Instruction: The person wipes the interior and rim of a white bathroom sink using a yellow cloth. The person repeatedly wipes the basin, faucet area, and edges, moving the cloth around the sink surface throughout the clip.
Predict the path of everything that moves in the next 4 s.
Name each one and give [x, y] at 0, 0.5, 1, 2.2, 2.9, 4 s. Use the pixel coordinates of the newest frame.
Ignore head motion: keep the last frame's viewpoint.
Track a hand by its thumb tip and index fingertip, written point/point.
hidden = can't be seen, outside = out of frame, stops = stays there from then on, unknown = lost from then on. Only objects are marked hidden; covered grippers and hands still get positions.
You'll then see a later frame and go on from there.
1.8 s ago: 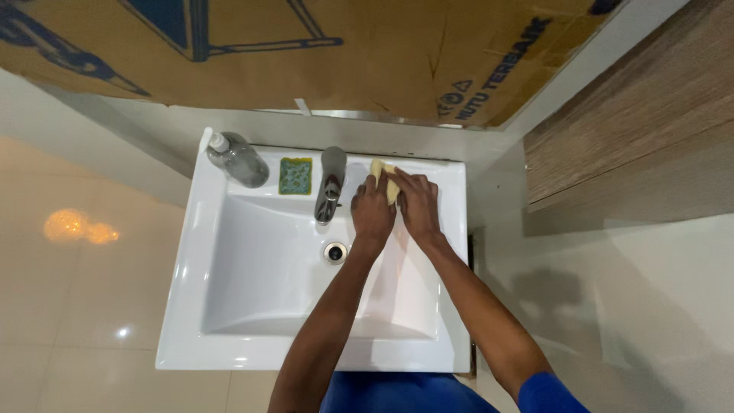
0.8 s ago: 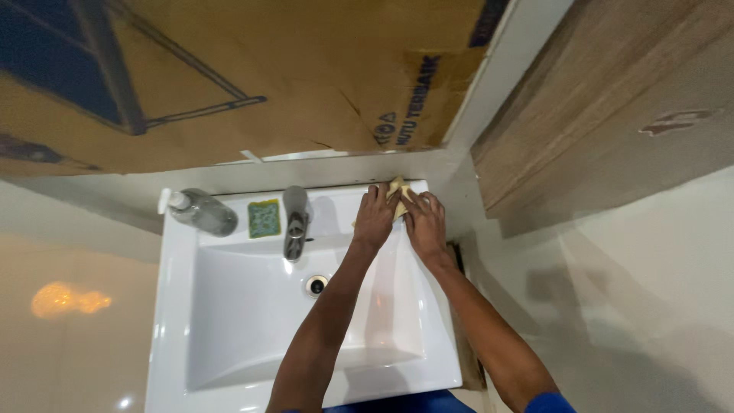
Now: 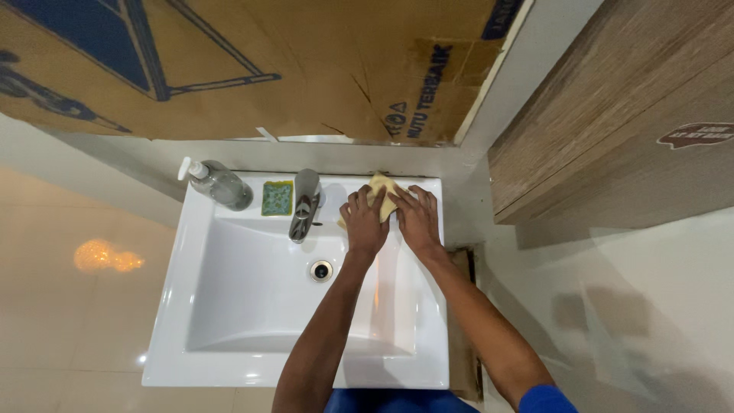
yellow cloth: [381, 196] [399, 197] [403, 194] [382, 198] [362, 204] [381, 180]
left hand: [386, 218]/[383, 187] [406, 218]/[401, 186] [407, 215]/[407, 183] [368, 212]/[389, 192] [346, 229]/[367, 203] [389, 203]/[387, 170]
right hand: [400, 211]/[390, 193] [418, 210]/[409, 192] [421, 206]/[414, 188] [390, 218]/[400, 188] [370, 227]/[379, 199] [405, 198]/[392, 174]

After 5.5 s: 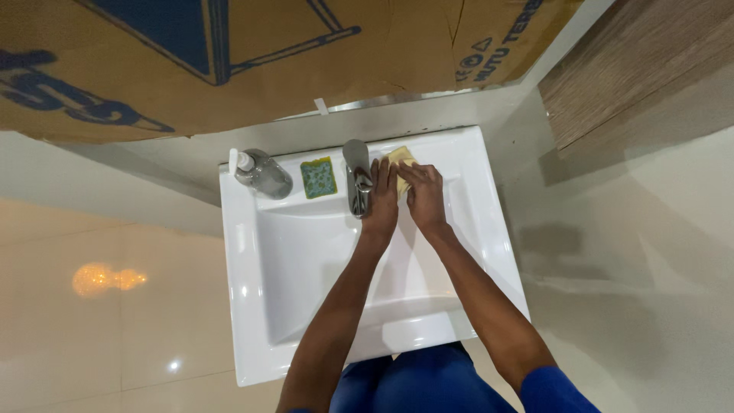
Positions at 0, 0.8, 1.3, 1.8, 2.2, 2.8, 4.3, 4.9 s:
yellow cloth: [400, 166] [409, 175] [434, 167] [465, 152] [438, 145] [402, 156] [398, 164] [430, 161]
left hand: [387, 188]/[391, 163] [421, 198]/[398, 166] [455, 182]/[431, 154] [467, 175]/[476, 140] [448, 156]/[460, 137] [398, 171]/[414, 145] [399, 187]/[405, 153] [443, 180]/[441, 153]
right hand: [414, 191]/[395, 165] [421, 186]/[405, 171] [456, 170]/[438, 158] [490, 168]/[475, 147] [471, 170]/[461, 148] [428, 172]/[416, 154] [437, 179]/[407, 164] [467, 176]/[445, 159]

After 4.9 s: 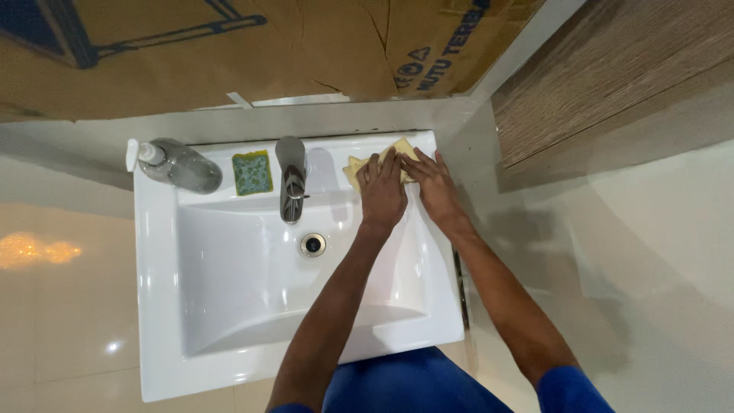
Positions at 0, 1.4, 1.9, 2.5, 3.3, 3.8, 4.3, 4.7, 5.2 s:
yellow cloth: [385, 163] [359, 159] [415, 149] [411, 146] [376, 141] [341, 155] [370, 156] [419, 153] [387, 164]
left hand: [398, 183]/[397, 154] [375, 174]/[347, 141] [428, 157]/[411, 135] [412, 166]/[427, 145] [370, 154]/[376, 129] [344, 182]/[340, 145] [379, 180]/[373, 146] [423, 174]/[427, 140] [377, 187]/[391, 156]
right hand: [424, 179]/[401, 161] [412, 175]/[406, 161] [435, 167]/[436, 144] [420, 173]/[430, 135] [384, 165]/[385, 130] [355, 175]/[344, 139] [392, 173]/[376, 142] [434, 180]/[430, 143] [399, 188]/[397, 154]

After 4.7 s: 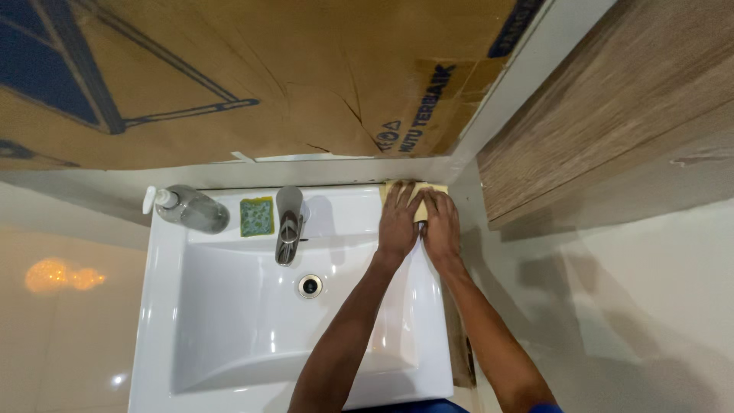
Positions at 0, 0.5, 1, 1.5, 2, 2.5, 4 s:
yellow cloth: [415, 200] [385, 208] [354, 211] [350, 212] [382, 219] [418, 217] [337, 234]
left hand: [419, 220]/[422, 189] [374, 230]/[388, 201] [344, 231]/[354, 201] [353, 240]/[350, 206] [393, 246]/[385, 214] [414, 241]/[424, 211] [332, 262]/[332, 228]
right hand: [429, 226]/[426, 191] [395, 232]/[394, 200] [368, 232]/[359, 199] [375, 234]/[354, 203] [409, 233]/[388, 209] [440, 233]/[428, 208] [356, 254]/[338, 227]

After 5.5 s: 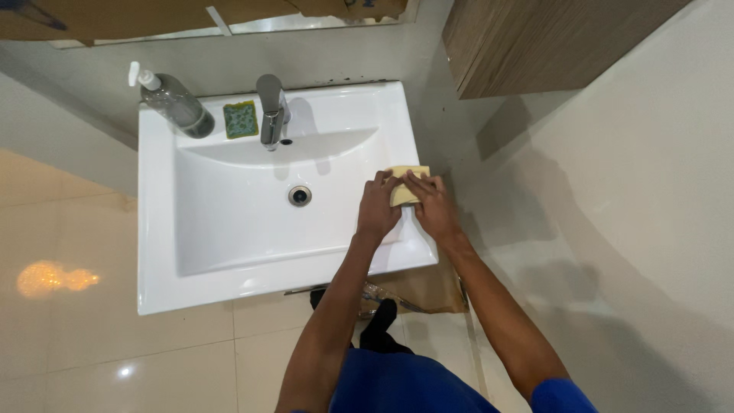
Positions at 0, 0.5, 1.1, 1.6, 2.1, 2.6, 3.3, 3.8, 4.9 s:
yellow cloth: [407, 185] [403, 214] [385, 237] [358, 250] [324, 265] [260, 272] [304, 250] [336, 226] [314, 187]
left hand: [395, 208]/[399, 179] [390, 237]/[395, 210] [369, 245]/[377, 234] [340, 257]/[351, 246] [302, 275]/[316, 259] [243, 288]/[250, 269] [295, 253]/[293, 254] [335, 243]/[324, 236] [312, 202]/[309, 190]
right hand: [420, 204]/[404, 174] [412, 233]/[401, 210] [387, 249]/[388, 231] [356, 268]/[357, 245] [321, 291]/[320, 261] [262, 297]/[253, 269] [309, 261]/[309, 255] [347, 228]/[350, 203] [338, 209]/[328, 181]

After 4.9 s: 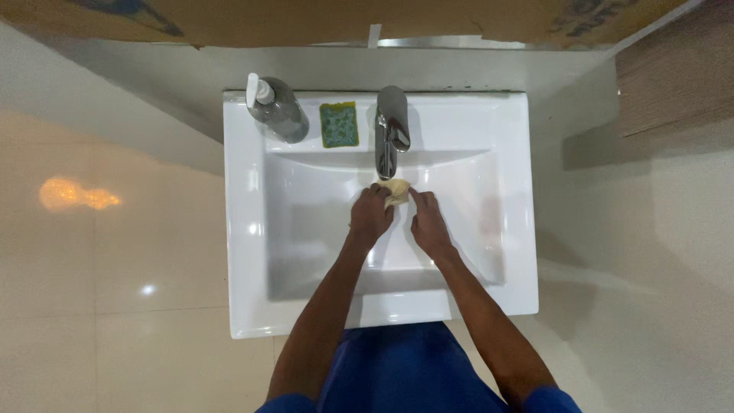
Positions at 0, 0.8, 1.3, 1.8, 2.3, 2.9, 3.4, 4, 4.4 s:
yellow cloth: [395, 192] [363, 174] [362, 195] [388, 206] [369, 205] [358, 168] [375, 186] [440, 178] [435, 206]
left hand: [390, 208]/[388, 193] [355, 191]/[355, 173] [377, 211]/[375, 183] [395, 215]/[394, 202] [363, 200]/[359, 192] [369, 181]/[360, 166] [384, 182]/[380, 175] [434, 180]/[434, 174] [436, 195]/[439, 196]
right hand: [419, 220]/[412, 188] [420, 228]/[400, 205] [422, 230]/[417, 205] [422, 224]/[415, 197] [419, 216]/[418, 190] [428, 207]/[429, 181] [441, 201]/[443, 174] [452, 202]/[453, 167] [452, 212]/[445, 180]

